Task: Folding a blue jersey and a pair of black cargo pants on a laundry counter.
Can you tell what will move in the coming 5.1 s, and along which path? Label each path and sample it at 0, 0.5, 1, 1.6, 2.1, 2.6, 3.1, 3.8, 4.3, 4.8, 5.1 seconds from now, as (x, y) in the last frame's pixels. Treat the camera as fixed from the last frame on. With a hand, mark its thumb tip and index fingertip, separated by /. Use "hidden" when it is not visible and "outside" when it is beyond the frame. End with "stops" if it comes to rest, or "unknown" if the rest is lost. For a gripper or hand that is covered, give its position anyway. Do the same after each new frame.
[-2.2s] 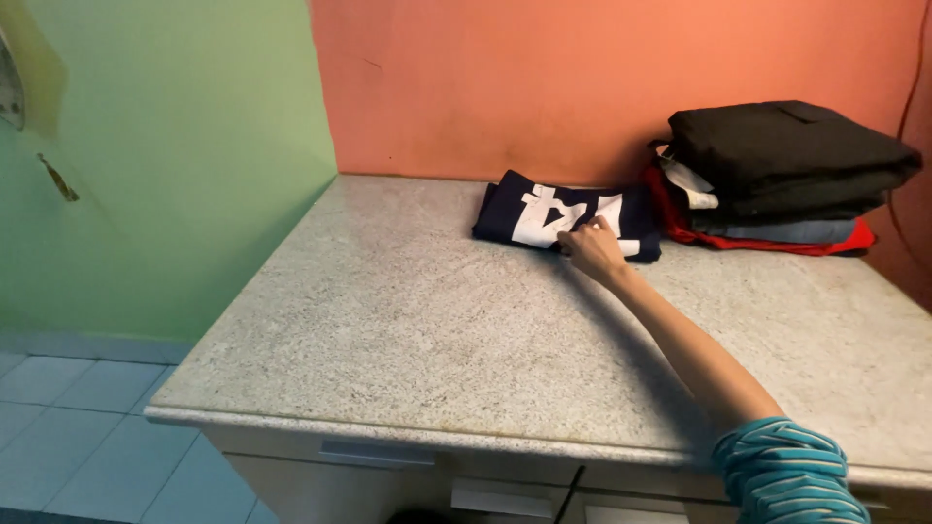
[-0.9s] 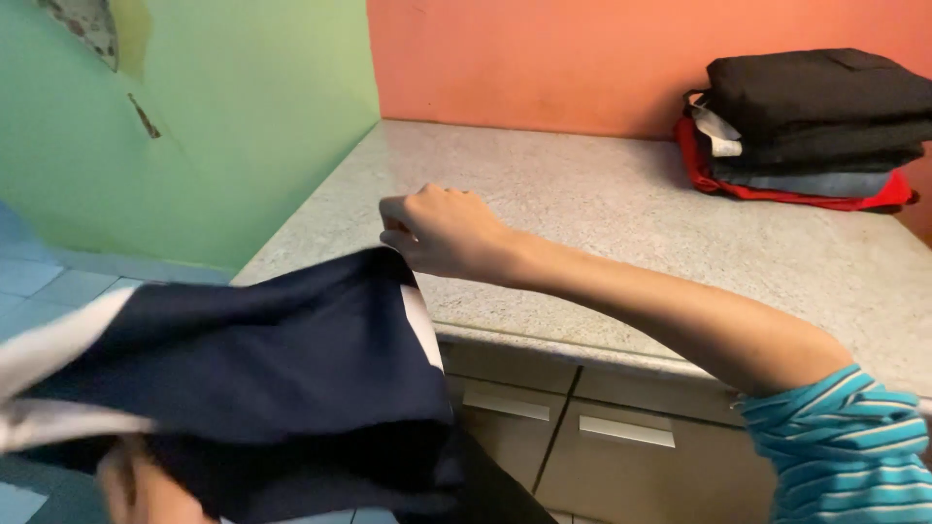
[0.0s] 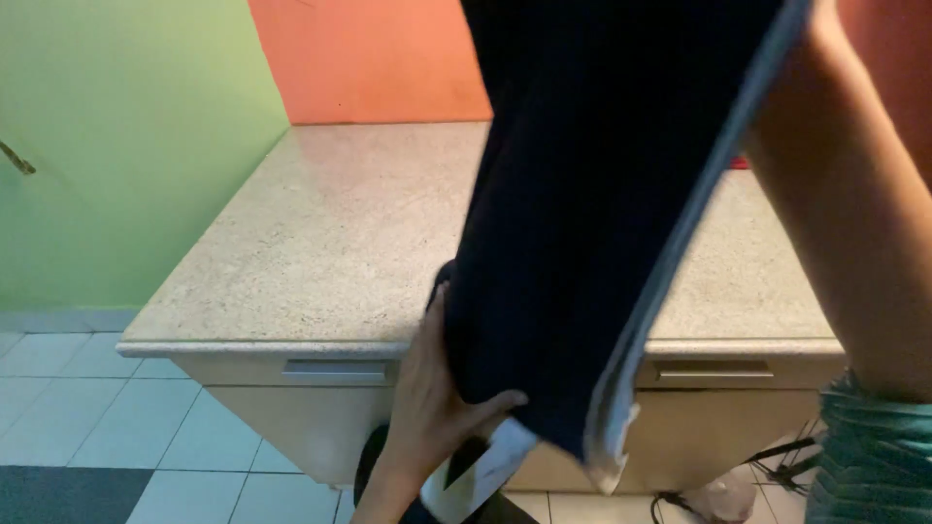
navy blue number 14 jersey: (590, 218) (497, 202) (497, 218) (503, 301) (510, 310) (516, 306) (516, 295) (511, 301) (509, 307) (498, 307) (504, 314)
left hand: (526, 396)/(440, 286) (164, 122)/(164, 58) outside (491, 190)/(494, 171) (402, 248)/(380, 238) (399, 205)/(382, 193) (484, 215)/(479, 198) (404, 216)/(403, 200) (393, 201)/(387, 204) (437, 245)/(438, 218) (258, 233)/(247, 194)

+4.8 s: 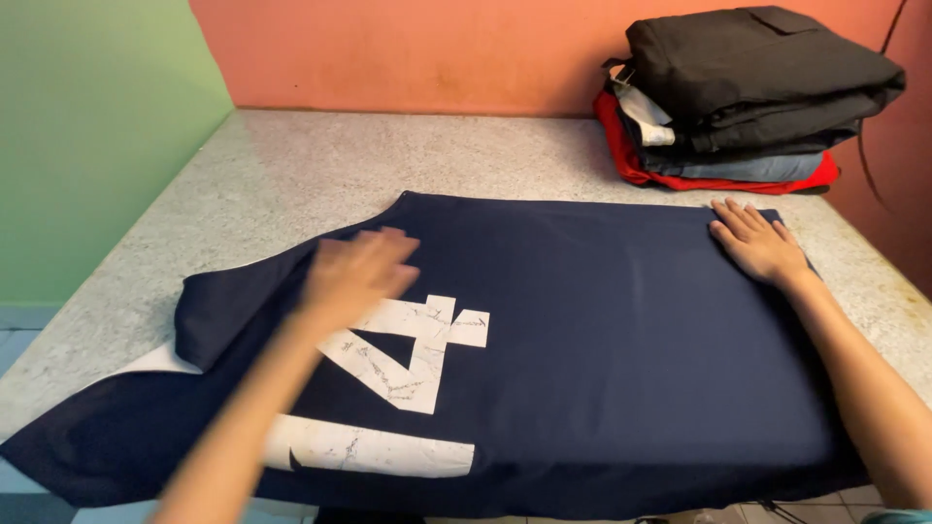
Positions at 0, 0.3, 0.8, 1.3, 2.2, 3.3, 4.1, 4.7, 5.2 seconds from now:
navy blue number 14 jersey: (481, 346) (486, 345) (484, 344) (470, 320) (470, 332) (474, 291) (482, 311) (479, 316) (486, 353)
left hand: (409, 275)/(411, 241) (181, 255)/(162, 206) (390, 293)/(376, 255) (401, 238)/(376, 196) (457, 317)/(414, 251) (473, 284)/(440, 250) (522, 388)/(503, 346) (399, 475)/(361, 389) (266, 488)/(338, 448)
right hand: (713, 224)/(714, 201) (711, 221)/(728, 186) (695, 291)/(690, 254) (664, 219)/(671, 194) (607, 303)/(618, 256) (564, 259)/(572, 223) (530, 395)/(518, 353) (764, 442)/(778, 377) (899, 500)/(849, 457)

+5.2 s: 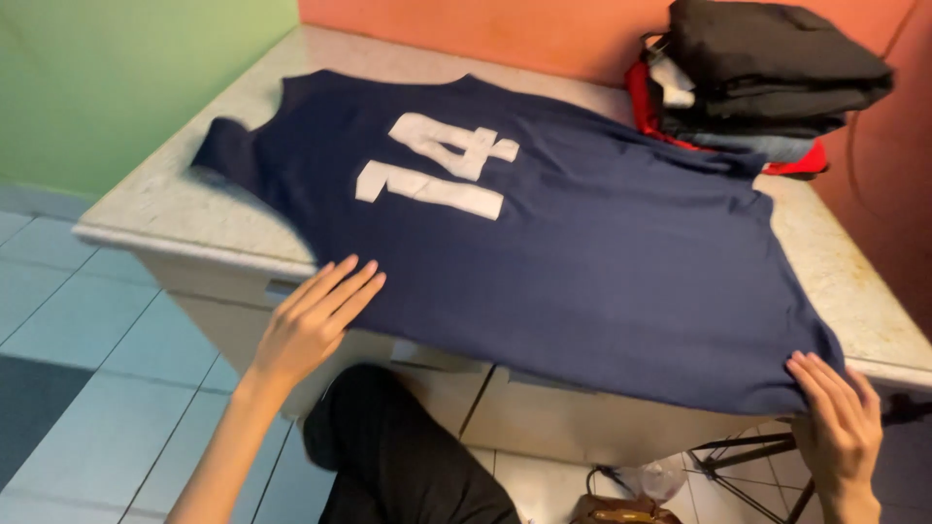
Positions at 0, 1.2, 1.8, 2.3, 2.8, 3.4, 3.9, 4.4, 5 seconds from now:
navy blue number 14 jersey: (510, 233) (499, 211) (501, 207) (499, 212) (485, 227) (471, 243) (471, 252) stops
left hand: (314, 302)/(380, 278) (407, 191)/(403, 187) (529, 251)/(521, 222) (428, 213)/(416, 186) (468, 152)/(446, 124) (482, 133)/(474, 120) (451, 140)/(453, 120) (447, 131)/(445, 120) (405, 197)/(404, 183)
right hand: (824, 402)/(791, 365) (787, 238)/(796, 252) (537, 249)/(530, 217) (727, 262)/(734, 237) (717, 170)/(718, 164) (707, 181)/(705, 168) (704, 195)/(708, 179) (723, 183)/(729, 166) (782, 267)/(747, 249)

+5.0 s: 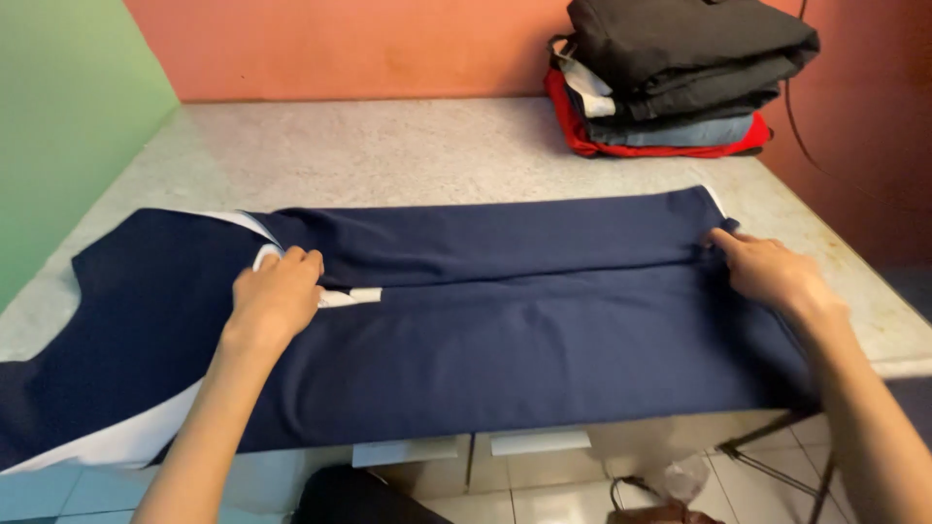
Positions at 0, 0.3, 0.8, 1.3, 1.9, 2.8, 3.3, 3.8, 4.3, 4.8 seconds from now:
navy blue number 14 jersey: (415, 320) (413, 317) (392, 302) (406, 319) (425, 318) (415, 324) (403, 330) (402, 339) (447, 293) (438, 303)
left hand: (318, 289)/(315, 271) (422, 262)/(397, 225) (420, 253)/(408, 233) (194, 268)/(174, 234) (156, 238)/(151, 213) (208, 221)/(222, 212) (64, 279)/(25, 242) (22, 405)/(10, 399) (140, 384)/(81, 372) (731, 438)/(717, 369)
right hand: (747, 269)/(705, 251) (573, 243)/(579, 207) (688, 252)/(678, 224) (500, 268)/(495, 241) (317, 266)/(325, 257) (333, 268)/(319, 241) (308, 234)/(288, 216) (699, 296)/(688, 260) (767, 238)/(777, 217) (717, 220)/(751, 232)

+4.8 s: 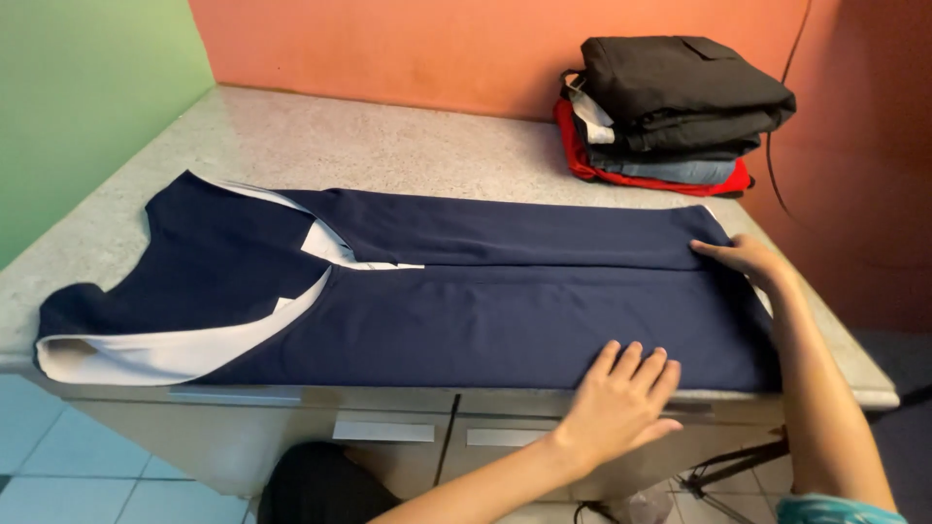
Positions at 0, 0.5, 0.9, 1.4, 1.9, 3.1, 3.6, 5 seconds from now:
navy blue number 14 jersey: (430, 284) (435, 299) (404, 284) (305, 283) (335, 288) (365, 279) (365, 280) (325, 282)
left hand: (678, 428)/(672, 363) (703, 354)/(712, 380) (534, 261)/(535, 233) (152, 359)/(172, 370) (157, 349)/(176, 343) (171, 324)/(142, 295) (277, 299)/(271, 265) (240, 355)/(278, 321)
right hand: (691, 244)/(721, 261) (704, 245)/(711, 259) (583, 56)/(590, 72) (223, 181)/(229, 179) (414, 253)/(405, 224) (277, 153)/(281, 151) (372, 254)/(363, 235) (271, 201)/(268, 212)

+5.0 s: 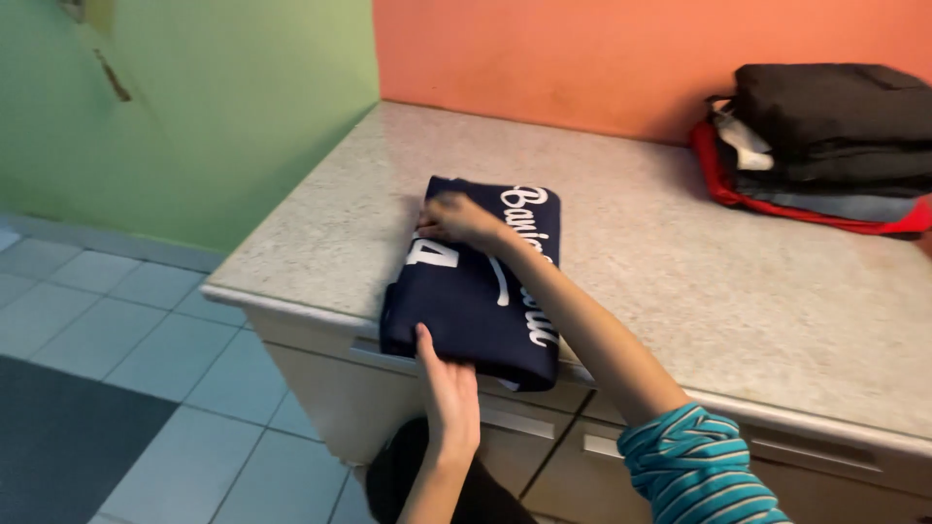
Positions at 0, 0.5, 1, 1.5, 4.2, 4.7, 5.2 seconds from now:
black cargo pants: (837, 114) (837, 114) (837, 114) (837, 114) (837, 114) (856, 113) (842, 92)
left hand: (418, 328)/(435, 307) (504, 307)/(480, 261) (504, 310)/(470, 270) (501, 392)/(492, 343) unknown
right hand: (423, 207)/(419, 216) (444, 280)/(418, 266) (472, 194)/(464, 166) (519, 201)/(533, 176) (807, 204)/(829, 156) (878, 93)/(881, 99) outside

